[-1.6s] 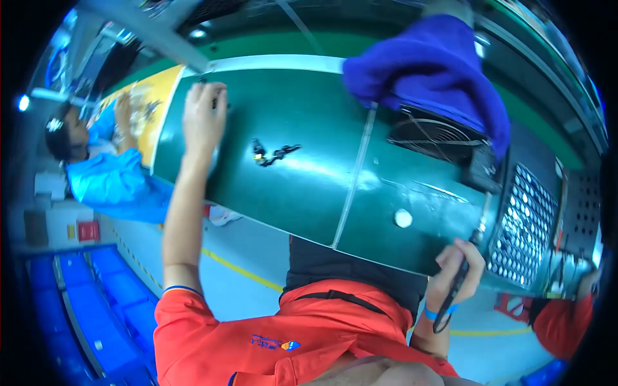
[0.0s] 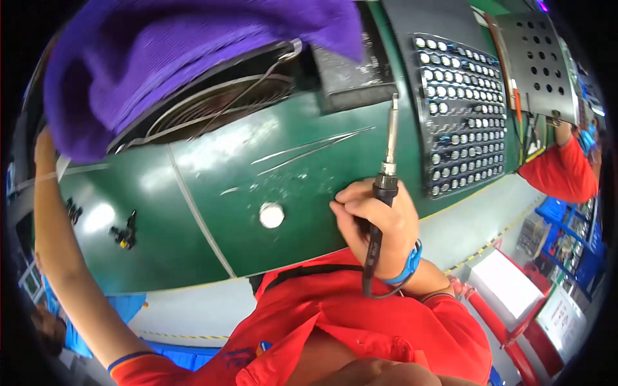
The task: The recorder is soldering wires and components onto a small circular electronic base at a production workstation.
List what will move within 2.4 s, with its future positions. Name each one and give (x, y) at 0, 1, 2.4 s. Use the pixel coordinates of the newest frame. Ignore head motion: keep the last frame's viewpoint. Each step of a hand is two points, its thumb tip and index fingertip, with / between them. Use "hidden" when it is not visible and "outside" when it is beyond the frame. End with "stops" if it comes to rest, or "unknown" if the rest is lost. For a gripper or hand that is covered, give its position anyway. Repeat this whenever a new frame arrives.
soldering iron: (385, 188) (321, 205) (349, 261)
left hand: (69, 112)/(66, 103) (86, 197)/(74, 184) (261, 213)/(260, 204)
right hand: (350, 203)/(365, 203) (295, 212)/(292, 227) (360, 288)/(370, 250)

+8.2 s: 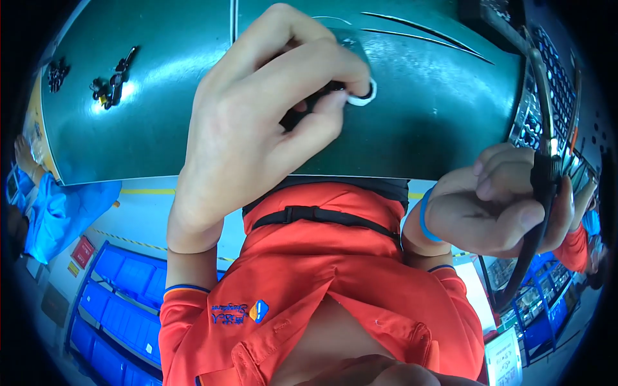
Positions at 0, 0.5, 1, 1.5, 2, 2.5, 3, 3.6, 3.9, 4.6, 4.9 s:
soldering iron: (547, 172) (566, 211) (558, 169) (548, 141) (489, 147) (451, 127) (478, 134) (533, 157) (523, 205) (484, 176) (486, 179)
black earbud housing: hidden (341, 79) (384, 100) (60, 78) hidden hidden hidden hidden hidden hidden hidden
black earbud housing: hidden hidden hidden hidden hidden (350, 125) (365, 145) (358, 82) (363, 88) (368, 94) (370, 94)
small round speaker driver: hidden (370, 90) (413, 113) hidden hidden hidden hidden hidden hidden hidden hidden
right hand: (534, 224)/(564, 183) (569, 206)/(580, 196) (547, 148)/(566, 144) (543, 134)/(557, 125) (439, 139)/(459, 136) (395, 121)/(410, 131) (394, 145)/(440, 146) (513, 196)/(551, 159) (528, 242)/(555, 181) (499, 210)/(511, 157) (502, 213)/(513, 162)

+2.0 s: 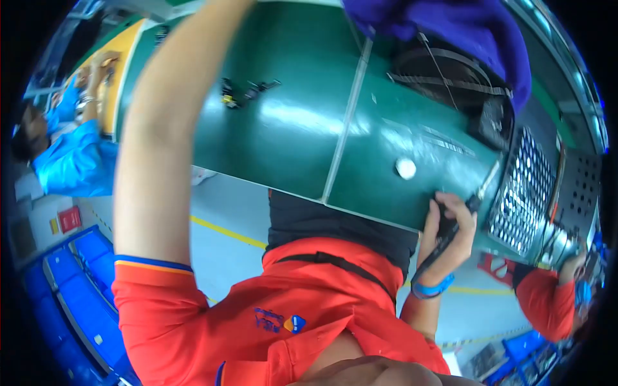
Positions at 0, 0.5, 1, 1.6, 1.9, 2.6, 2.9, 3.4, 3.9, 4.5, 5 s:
soldering iron: (471, 206) (444, 185) (461, 189) (493, 196) (486, 220) (461, 206) (462, 208) (462, 208) (459, 206) (465, 208) (458, 205)
black earbud housing: hidden (389, 175) (393, 191) (396, 152) (398, 157) stops
left hand: outside (367, 169)/(383, 159) (388, 190)/(400, 180) (392, 160)/(400, 143) (394, 161)/(404, 144) (396, 162)/(409, 148) stops
right hand: (438, 202)/(451, 197) (412, 182)/(421, 182) (409, 197)/(436, 192) (481, 219)/(506, 196) (492, 239)/(506, 203) (470, 222)/(476, 193) (473, 225)/(478, 196) (472, 226)/(476, 196) (469, 224)/(475, 195) (477, 229)/(480, 199) (465, 225)/(471, 198)

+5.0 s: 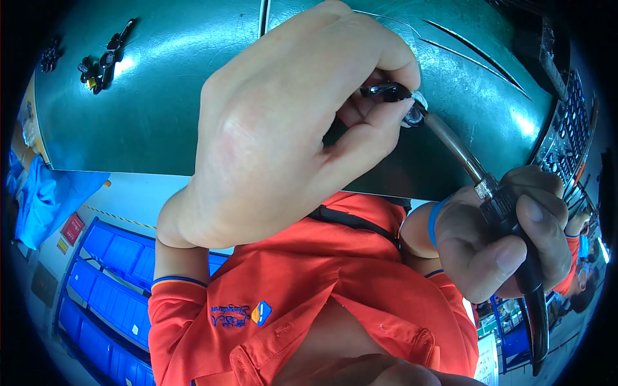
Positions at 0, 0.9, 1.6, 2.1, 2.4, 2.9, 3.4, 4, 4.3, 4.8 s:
soldering iron: (498, 206) (511, 212) (505, 202) (515, 222) (511, 214) (577, 229) (556, 197) (521, 158) (514, 167) (492, 151)
black earbud housing: (388, 92) (391, 82) (392, 82) (387, 82) (386, 83) (342, 115) (414, 122) (59, 54) hidden hidden
small round speaker driver: (413, 116) (413, 116) (413, 116) (413, 116) (413, 116) (392, 112) (442, 147) hidden hidden hidden
left hand: (383, 96)/(411, 74) (364, 95)/(388, 65) (363, 93)/(386, 66) (359, 92)/(382, 64) (366, 94)/(386, 63) (345, 105)/(379, 92) (393, 121)/(413, 97) unknown
right hand: (501, 252)/(523, 201) (527, 265)/(542, 200) (519, 252)/(534, 187) (531, 265)/(545, 209) (531, 267)/(545, 202) (564, 237)/(574, 225) (567, 158)/(582, 156) (459, 152)/(487, 163) (456, 159)/(481, 173) (439, 133)/(456, 152)

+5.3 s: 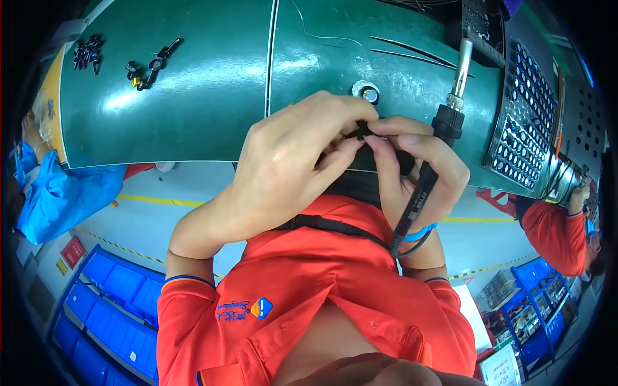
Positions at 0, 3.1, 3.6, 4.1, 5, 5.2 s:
soldering iron: (447, 122) (471, 151) (458, 146) (458, 142) (471, 154) (480, 157)
black earbud housing: (360, 130) (357, 83) hidden hidden hidden (361, 85)
left hand: (350, 141)/(369, 118) (348, 98)/(361, 73) unknown
right hand: (371, 142)/(407, 134) (488, 183)/(498, 137) (477, 176)/(479, 131) (477, 169)/(478, 125) (487, 188)/(494, 139) (494, 195)/(506, 145)

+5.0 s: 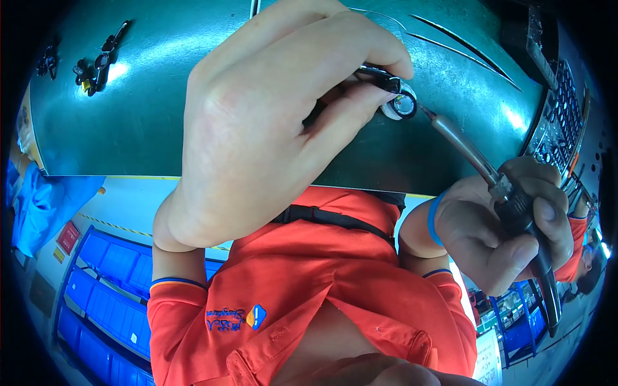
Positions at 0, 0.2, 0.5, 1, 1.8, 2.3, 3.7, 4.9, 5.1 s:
soldering iron: (513, 206) (520, 212) (573, 201) (587, 155) (511, 136) (491, 137) (509, 140) (539, 178) (567, 200)
black earbud housing: hidden (387, 79) (343, 133) (373, 109) (82, 77) hidden hidden hidden hidden
black earbud housing: hidden hidden hidden hidden hidden hidden (316, 61) (386, 76) (385, 77)
small round speaker driver: (404, 104) (409, 104) (402, 109) (390, 118) (84, 68) hidden hidden hidden hidden
right hand: (518, 251)/(543, 199) (521, 261)/(551, 209) (557, 193)/(568, 188) (565, 138)/(582, 142) (452, 135)/(478, 139) (438, 135)/(473, 143) (439, 140)/(462, 144) (492, 185)/(531, 169) (542, 234)/(566, 197)

